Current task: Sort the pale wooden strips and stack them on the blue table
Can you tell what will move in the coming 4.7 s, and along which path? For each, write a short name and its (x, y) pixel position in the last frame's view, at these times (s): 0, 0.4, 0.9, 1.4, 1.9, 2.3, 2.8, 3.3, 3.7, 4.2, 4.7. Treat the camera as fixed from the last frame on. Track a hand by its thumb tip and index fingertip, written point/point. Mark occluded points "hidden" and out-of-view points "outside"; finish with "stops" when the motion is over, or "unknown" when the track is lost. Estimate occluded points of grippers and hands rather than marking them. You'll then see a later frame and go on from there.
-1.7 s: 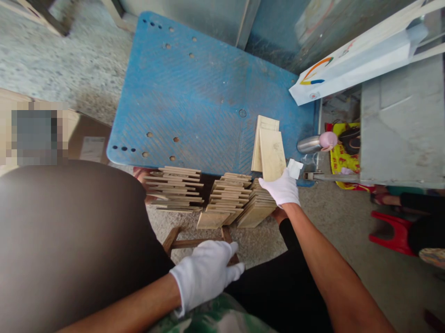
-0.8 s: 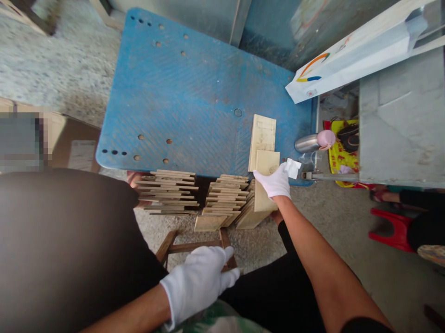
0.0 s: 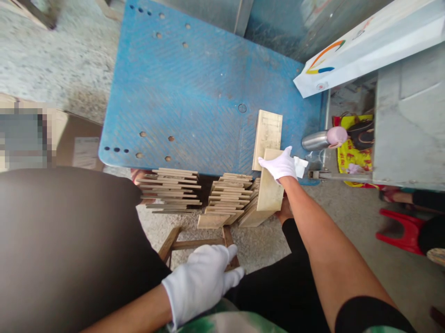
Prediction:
pale wooden strip: (271, 179) (289, 209) (258, 223) stops
pale wooden strip: (268, 136) (268, 136) (268, 136) (268, 136) (268, 136) (267, 139) (274, 155) (271, 180) (270, 184) (270, 183) (277, 191)
left hand: (240, 271)/(234, 249) (243, 280)/(238, 265) (242, 281)/(234, 264) (241, 279)/(236, 270) (240, 277)/(234, 261) (239, 274)/(234, 253) (241, 277)/(236, 252) (239, 277)/(234, 256) (239, 272)/(233, 251) (238, 273)/(232, 250) (241, 277)/(235, 256)
right hand: (260, 161)/(293, 148) (283, 181)/(328, 170) (257, 206)/(285, 196) (258, 203)/(282, 200) (255, 170)/(283, 163) (250, 162)/(279, 153) (261, 179)/(290, 164) (256, 196)/(286, 185) (253, 165)/(288, 153) (253, 169)/(285, 152) (266, 177)/(304, 165)

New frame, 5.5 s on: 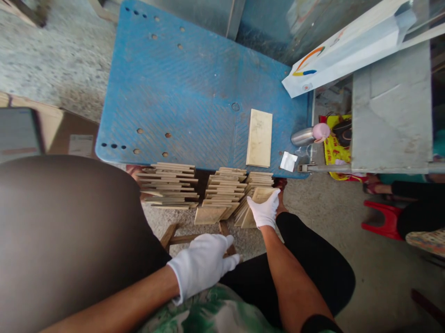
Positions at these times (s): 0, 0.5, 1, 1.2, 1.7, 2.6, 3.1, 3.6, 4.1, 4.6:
pale wooden strip: (258, 206) (253, 209) (250, 216) (250, 216) (250, 216) (250, 216) (250, 216) (250, 216) (250, 216) hidden
pale wooden strip: (259, 138) (259, 138) (259, 138) (259, 138) (258, 134) (265, 176) (264, 174) (264, 174) (272, 198) (261, 209)
left hand: (238, 255)/(232, 249) (240, 259)/(235, 246) (239, 261)/(233, 250) (237, 258)/(232, 250) (235, 253)/(230, 237) (237, 260)/(231, 247) (235, 255)/(230, 239) (236, 253)/(230, 237) (240, 259)/(234, 250) (240, 258)/(232, 251)

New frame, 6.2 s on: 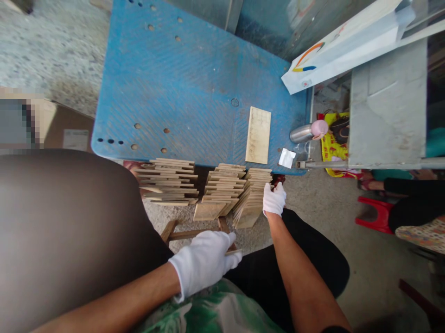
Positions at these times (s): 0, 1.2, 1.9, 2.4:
left hand: (240, 254)/(235, 241) (234, 250)/(229, 236) (233, 234)/(230, 225) (274, 150)/(263, 157)
right hand: (266, 184)/(276, 183) (241, 156)/(265, 151) (252, 156)/(261, 152) unknown

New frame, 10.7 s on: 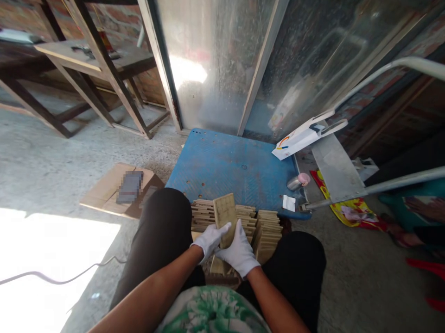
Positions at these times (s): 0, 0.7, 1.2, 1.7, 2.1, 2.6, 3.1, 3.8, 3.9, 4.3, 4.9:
pale wooden strip: (226, 220) (229, 220) (229, 217) (244, 221) (245, 221) (230, 215) (226, 217) (229, 219) (229, 219) (229, 219) (240, 226)
left hand: (233, 224)/(234, 225) (235, 224)/(236, 225) (238, 220)/(239, 224) (227, 208)/(234, 217) (229, 210)/(234, 218) (236, 216)/(238, 222) (234, 222)/(233, 224) (238, 225)/(234, 230) (238, 225)/(234, 230) (241, 226)/(238, 229) (237, 223)/(234, 229)
right hand: (216, 251)/(241, 221) (217, 251)/(242, 221) (219, 244)/(236, 220) (247, 223)/(240, 220) (251, 222)/(242, 219) (222, 239)/(229, 220) (219, 245)/(239, 220) (219, 252)/(240, 220) (219, 252)/(240, 220) (221, 250)/(240, 220) (230, 232)/(235, 220)

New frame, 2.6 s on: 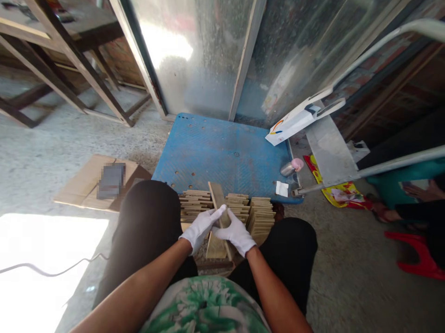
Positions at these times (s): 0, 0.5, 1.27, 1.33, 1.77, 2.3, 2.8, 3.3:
pale wooden strip: (220, 205) (217, 207) (220, 210) (220, 210) (220, 210) (231, 216) (246, 200) (259, 186)
left hand: (226, 207)/(229, 212) (225, 213)/(224, 215) (229, 216)/(225, 220) (229, 216)/(225, 220) (231, 217)/(229, 219) (227, 213)/(225, 219) (233, 210)/(233, 212) (229, 226)/(224, 224)
right hand: (212, 231)/(220, 211) (210, 236)/(231, 209) (210, 243)/(232, 209) (211, 242)/(232, 209) (213, 241)/(232, 209) (220, 223)/(226, 211) unknown

